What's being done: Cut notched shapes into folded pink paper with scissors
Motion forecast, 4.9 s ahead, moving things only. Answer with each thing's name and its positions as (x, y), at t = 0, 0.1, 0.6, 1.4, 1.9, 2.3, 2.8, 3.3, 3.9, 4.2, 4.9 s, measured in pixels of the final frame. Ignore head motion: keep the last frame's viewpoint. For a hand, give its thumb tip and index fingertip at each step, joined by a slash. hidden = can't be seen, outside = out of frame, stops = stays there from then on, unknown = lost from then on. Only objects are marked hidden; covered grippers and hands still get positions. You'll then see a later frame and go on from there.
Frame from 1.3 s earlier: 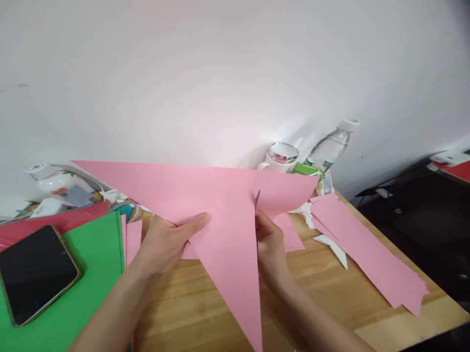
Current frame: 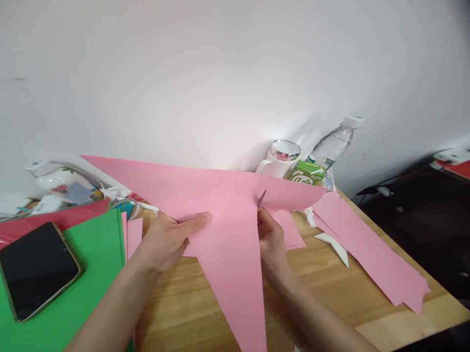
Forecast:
right hand: (233, 231)/(240, 212) (232, 231)/(240, 213) (234, 232)/(240, 215) (236, 232)/(241, 218) (237, 230)/(240, 219) (237, 231)/(240, 219) (238, 231)/(239, 219) (239, 229)/(242, 214) stops

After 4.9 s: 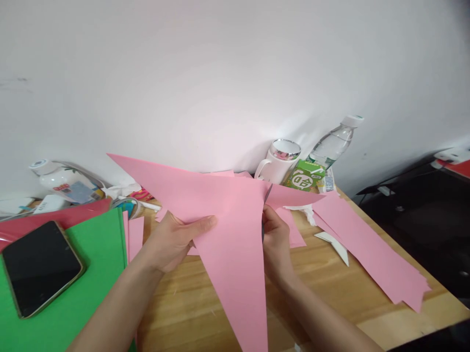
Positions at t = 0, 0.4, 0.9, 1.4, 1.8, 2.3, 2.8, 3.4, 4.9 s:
folded pink paper sheet: (224, 217) (224, 217) (224, 217) (224, 216) (196, 199) (176, 222) (197, 230) (197, 242) (202, 251)
black-handled scissors: (264, 205) (264, 205) (265, 207) (264, 209) (253, 220) (250, 242) (275, 239) (241, 245) hidden
pink paper offcut strip: (292, 197) (292, 196) (288, 193) (281, 193) (244, 197) (244, 197) (244, 197) (245, 208) (372, 256)
left hand: (219, 218)/(218, 205) (218, 218)/(217, 204) (219, 219)/(219, 206) (218, 218)/(218, 202) (197, 198)/(195, 195) (137, 208)/(142, 211) (130, 212)/(136, 219) (139, 220)/(143, 221) (152, 225)/(154, 226)
right hand: (242, 226)/(246, 213) (244, 226)/(247, 216) (247, 228)/(247, 219) (247, 227)/(247, 222) (240, 216)/(238, 209) (227, 240)/(234, 224) (254, 239)/(255, 226) (255, 244)/(246, 246) unknown

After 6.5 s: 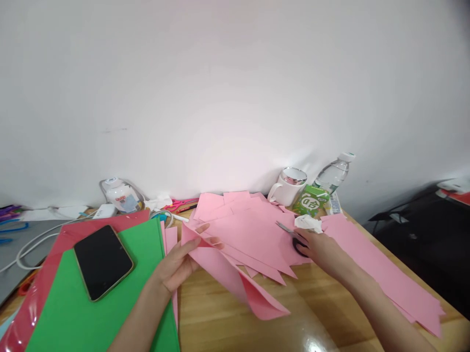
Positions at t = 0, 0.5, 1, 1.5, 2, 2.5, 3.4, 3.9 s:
folded pink paper sheet: (231, 274) (235, 257) (238, 273) (232, 265) (231, 261) (233, 266) (236, 317) (231, 268)
left hand: (203, 239)/(207, 225) (205, 250)/(212, 233) (210, 258)/(213, 249) (208, 247)/(213, 241) (193, 237)/(206, 242) (209, 252)/(214, 244) (220, 258)/(228, 247) (229, 245)/(224, 236)
right hand: (299, 244)/(294, 236) (252, 245)/(267, 256) (261, 241)/(261, 243) unknown

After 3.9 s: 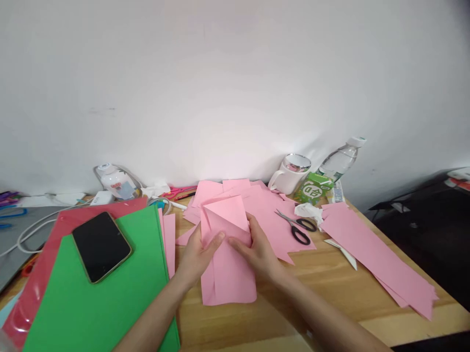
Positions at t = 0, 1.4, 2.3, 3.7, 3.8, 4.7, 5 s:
folded pink paper sheet: (227, 254) (222, 247) (238, 269) (236, 276) stops
left hand: (224, 232)/(220, 223) (214, 217)/(214, 210) (223, 224)/(223, 227) (223, 227)/(219, 246) (224, 229)/(222, 244) (219, 225)/(215, 246) (219, 226)/(216, 247)
right hand: (231, 237)/(235, 215) (237, 224)/(224, 225) (243, 225)/(246, 233) (244, 236)/(250, 234) (244, 236)/(249, 234) stops

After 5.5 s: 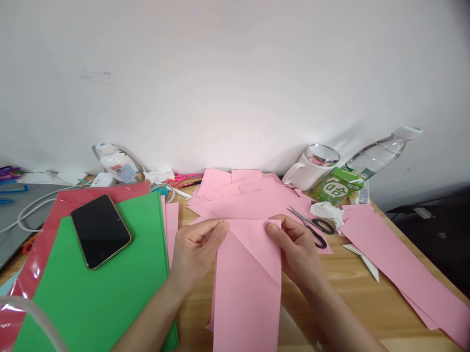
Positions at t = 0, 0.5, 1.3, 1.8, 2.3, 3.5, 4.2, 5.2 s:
folded pink paper sheet: (248, 284) (244, 284) (253, 336) (282, 266) (282, 292) (264, 279) (271, 285) (268, 283)
left hand: (226, 226)/(219, 251) (223, 225)/(219, 247) (270, 265)/(250, 281) unknown
right hand: (267, 225)/(267, 234) (271, 222)/(272, 236) (278, 261)/(288, 266) (360, 253)/(365, 262) (351, 269)/(356, 278) (316, 259)/(322, 266) (326, 259)/(331, 271) (332, 257)/(327, 259)

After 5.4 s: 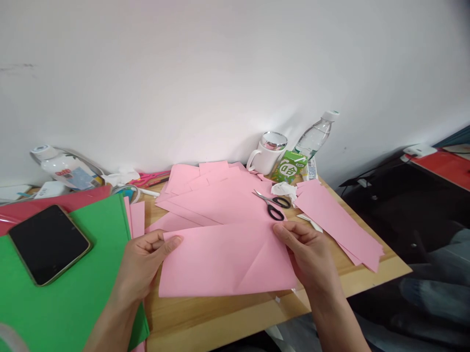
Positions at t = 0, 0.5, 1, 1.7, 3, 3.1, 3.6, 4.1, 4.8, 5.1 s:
folded pink paper sheet: (226, 260) (229, 260) (228, 260) (234, 293) (232, 282) (231, 282) (232, 284) (234, 287) (237, 285) (234, 281)
left hand: (181, 239)/(175, 249) (185, 241)/(165, 263) (186, 241)/(162, 263) (192, 263)/(178, 276) (220, 267)/(218, 265) (219, 266)/(220, 267) (241, 312)/(223, 262) (241, 326)/(223, 276) (250, 322)/(222, 267) (240, 292)/(222, 266)
right hand: (275, 228)/(274, 229) (269, 226)/(271, 230) (266, 227)/(269, 230) (269, 252)/(269, 261) (248, 255)/(247, 254) (241, 254)/(244, 252) (239, 294)/(242, 279) (247, 317)/(249, 284) (287, 309)/(272, 280) (261, 289)/(244, 272)

